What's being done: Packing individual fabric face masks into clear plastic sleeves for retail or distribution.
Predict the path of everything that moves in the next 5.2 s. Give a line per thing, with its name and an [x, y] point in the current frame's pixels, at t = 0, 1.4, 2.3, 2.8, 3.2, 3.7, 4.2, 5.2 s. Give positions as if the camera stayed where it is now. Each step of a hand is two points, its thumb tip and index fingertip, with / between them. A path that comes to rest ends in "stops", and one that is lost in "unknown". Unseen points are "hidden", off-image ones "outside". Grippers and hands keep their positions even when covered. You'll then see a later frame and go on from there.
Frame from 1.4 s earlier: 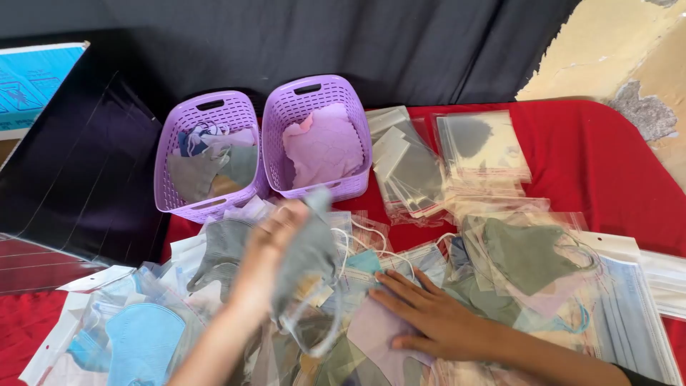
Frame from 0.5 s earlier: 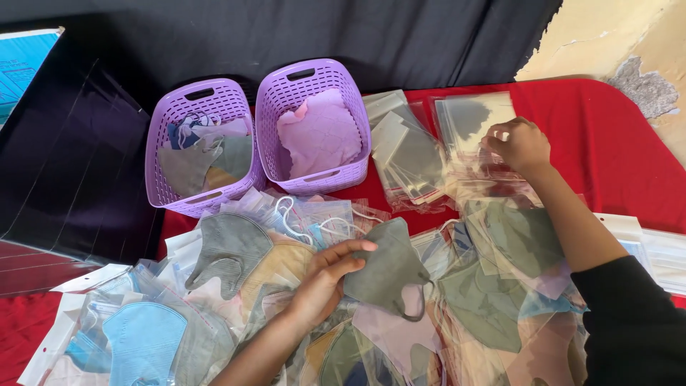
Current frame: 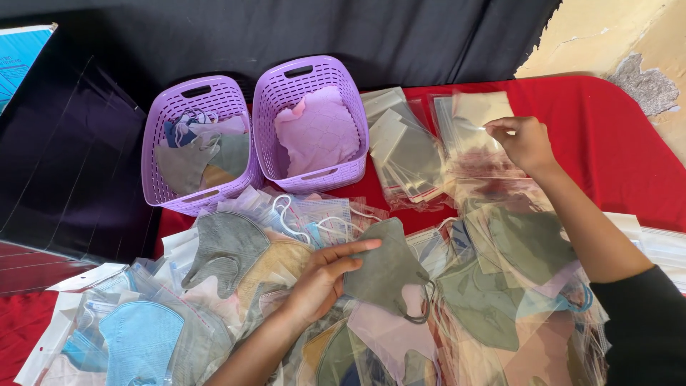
gray mask with dark ear loops: [386, 266] [383, 269] [379, 272] [388, 269] [386, 268] [384, 254] [393, 253] [455, 219]
clear plastic sleeve: [482, 134] [446, 165] [385, 239] [390, 258] [382, 259] [376, 245] [381, 245] [347, 228]
clear plastic sleeve: hidden [449, 167] [392, 240] [426, 216] [474, 156] [480, 134] stops
left hand: [359, 263]/[375, 244] [359, 261]/[379, 246] [365, 266]/[380, 250] [366, 266]/[378, 252] [364, 263]/[377, 252] [354, 274]/[370, 241] [367, 260]/[381, 248] [323, 241]/[334, 214]
right hand: [489, 128]/[486, 126] [469, 151]/[463, 152] [415, 291]/[388, 290] [443, 191]/[444, 191] [489, 146]/[489, 145] [435, 249]/[421, 225] [422, 260]/[432, 262] [480, 234]/[479, 217]

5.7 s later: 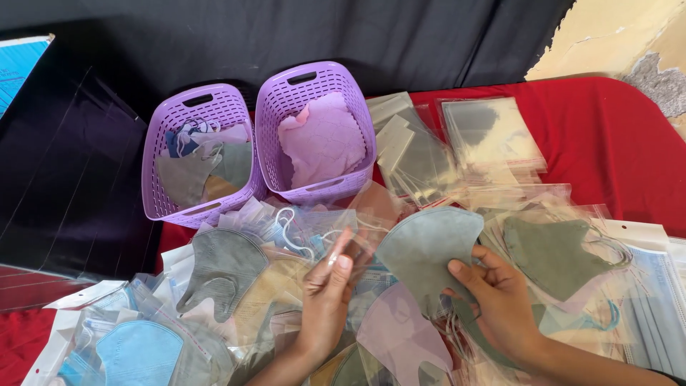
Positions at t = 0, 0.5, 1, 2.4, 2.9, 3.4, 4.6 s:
gray mask with dark ear loops: [429, 251] [411, 270] [412, 267] [409, 259] [400, 253] [398, 242] [412, 269]
clear plastic sleeve: [352, 227] [375, 227] [384, 242] [351, 240] [366, 237] [381, 232] [414, 267]
left hand: [347, 262]/[347, 230] [365, 266]/[361, 226] [399, 287]/[404, 247] [381, 285]/[364, 242] [387, 283]/[350, 224] [378, 287]/[364, 232] [379, 279]/[384, 258]
right hand: [455, 265]/[449, 253] [436, 278]/[433, 275] [434, 273]/[431, 254] [434, 277]/[431, 278] [431, 264]/[425, 256] [429, 248]/[438, 260] [440, 263]/[433, 256]

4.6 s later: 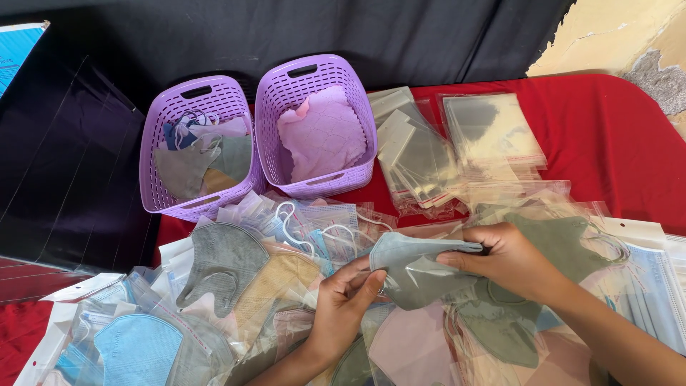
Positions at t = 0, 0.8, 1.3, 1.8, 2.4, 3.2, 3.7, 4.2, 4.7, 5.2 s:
gray mask with dark ear loops: [416, 268] [404, 264] [402, 270] [399, 268] [397, 264] [544, 222] stops
light gray mask with white ear loops: [180, 170] [180, 170] [180, 170] [180, 170] [180, 170] [180, 170] [180, 170] [180, 170] [180, 170] [193, 159]
clear plastic sleeve: [418, 266] [409, 264] [410, 270] [411, 268] [412, 259] [558, 221] stops
left hand: [381, 277]/[386, 256] [386, 281]/[391, 255] [382, 278]/[389, 266] [384, 277]/[383, 261] [371, 267]/[371, 259] [396, 294]/[399, 261] [375, 275]/[386, 257] [216, 153]/[233, 134] [221, 180]/[208, 166] [180, 172]/[182, 152]
right hand: [442, 261]/[435, 254] [431, 271]/[424, 259] [429, 275]/[419, 261] [437, 268]/[429, 249] [487, 234]/[476, 218] [598, 206]/[623, 171] [414, 345]/[394, 284] [396, 345]/[374, 287] stops

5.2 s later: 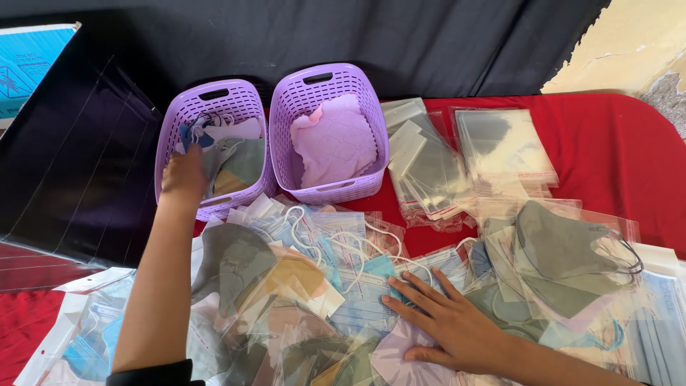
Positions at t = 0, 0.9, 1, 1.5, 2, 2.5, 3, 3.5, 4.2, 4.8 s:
light gray mask with white ear loops: [211, 163] [214, 160] [220, 154] [254, 242] [401, 301] [408, 291] [416, 292] [419, 281] [456, 249] [447, 253]
clear plastic sleeve: hidden hidden hidden hidden hidden [480, 212] [423, 241] [403, 254] [370, 249] [382, 241]
left hand: [194, 172]/[197, 152] [216, 163]/[208, 146] [210, 154]/[200, 134] [246, 166]/[224, 131] [372, 259]/[376, 240] [388, 270]/[398, 250] [369, 250]/[401, 248] [379, 267]/[400, 252] [375, 265]/[378, 247] [378, 277]/[375, 247]
right hand: [402, 358]/[382, 298] [402, 359]/[381, 298] [402, 359]/[382, 299] [401, 361]/[381, 303] [438, 294]/[420, 259] [485, 198]/[477, 193] [451, 256]/[436, 245] [457, 239]/[441, 211] [470, 236]/[457, 231] [472, 244]/[452, 243]

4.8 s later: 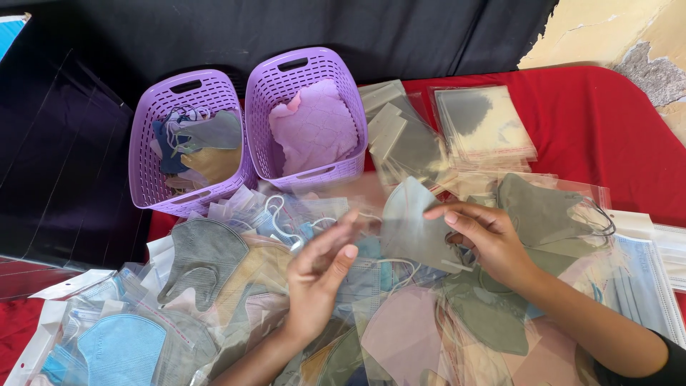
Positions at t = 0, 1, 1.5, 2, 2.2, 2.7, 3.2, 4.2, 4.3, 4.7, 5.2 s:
light gray mask with white ear loops: [418, 223] [424, 223] [436, 190] [483, 203] [460, 219] [441, 281] [427, 291] [413, 238] [413, 241] [408, 247] [411, 255]
clear plastic sleeve: [359, 220] [398, 268] [407, 254] [412, 270] [410, 286] [414, 297] [404, 307] [404, 240] [404, 242] [406, 247] [407, 257]
left hand: [355, 253]/[351, 224] [352, 241]/[367, 235] [376, 268]/[385, 247] [383, 289]/[390, 259] [385, 295]/[398, 260] [384, 282]/[404, 271] [375, 263]/[395, 239] [377, 269]/[376, 231] [380, 274]/[379, 237] [367, 256]/[369, 240] [377, 272]/[378, 233]
right hand: [449, 217]/[429, 218] [445, 246]/[440, 218] [478, 215]/[457, 190] [520, 228]/[558, 171] [502, 235]/[512, 180] [455, 257]/[428, 240] [433, 272]/[408, 234] [433, 236]/[464, 208] [436, 240]/[471, 207] [430, 244]/[444, 228] [442, 252]/[439, 235]

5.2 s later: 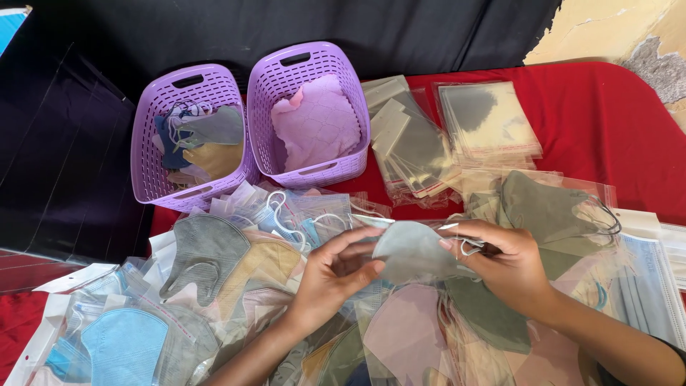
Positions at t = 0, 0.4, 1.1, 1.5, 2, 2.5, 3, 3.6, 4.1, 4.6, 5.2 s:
light gray mask with white ear loops: [416, 253] [408, 259] [399, 264] [398, 254] [388, 245] [402, 233] [554, 219] [555, 190] stops
gray-green fabric mask: [218, 127] [218, 127] [218, 127] [218, 127] [218, 127] [218, 127] [218, 127] [218, 127] [219, 125] [219, 123] [205, 77]
clear plastic sleeve: [412, 255] [408, 260] [405, 265] [404, 256] [402, 247] [414, 237] [568, 215] [563, 189] stops
left hand: [381, 270]/[382, 230] [383, 267]/[375, 228] [388, 273]/[393, 246] [385, 266]/[386, 247] [353, 237]/[353, 233] [394, 278]/[357, 205] [408, 316]/[412, 254] [368, 254]/[378, 238] [210, 129]/[235, 129] [231, 148]/[229, 132] [182, 92]/[175, 83]
right hand: [447, 250]/[444, 233] [433, 258]/[424, 238] [424, 263]/[413, 249] [427, 256]/[423, 257] [474, 239]/[460, 220] [453, 226]/[449, 219] [608, 190]/[621, 159] [430, 291]/[425, 246] [397, 317]/[376, 271] stops

